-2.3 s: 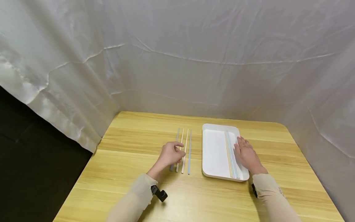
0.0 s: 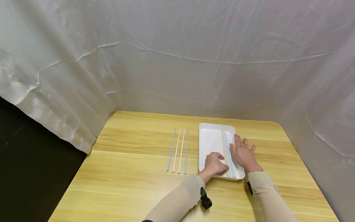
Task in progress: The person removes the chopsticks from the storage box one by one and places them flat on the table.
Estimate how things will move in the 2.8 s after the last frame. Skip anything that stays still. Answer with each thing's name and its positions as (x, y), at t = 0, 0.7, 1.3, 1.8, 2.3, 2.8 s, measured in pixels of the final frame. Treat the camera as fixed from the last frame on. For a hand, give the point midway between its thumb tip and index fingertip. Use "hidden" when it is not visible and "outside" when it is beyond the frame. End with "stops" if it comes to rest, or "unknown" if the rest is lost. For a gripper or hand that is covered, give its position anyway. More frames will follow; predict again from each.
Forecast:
left hand: (227, 164) (224, 163) (221, 162) (220, 160) (220, 163) (220, 159)

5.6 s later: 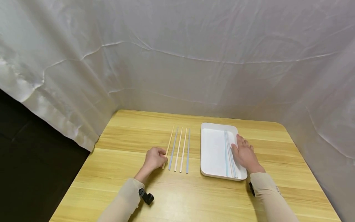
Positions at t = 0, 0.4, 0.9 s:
left hand: (167, 157) (168, 156) (181, 148)

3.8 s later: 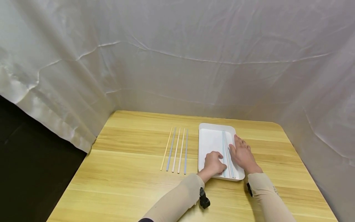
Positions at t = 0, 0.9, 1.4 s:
light blue chopstick: (223, 154) (220, 153) (218, 146)
left hand: (225, 162) (222, 161) (218, 155)

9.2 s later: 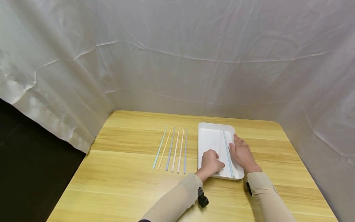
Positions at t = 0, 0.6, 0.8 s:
left hand: (222, 163) (221, 159) (217, 156)

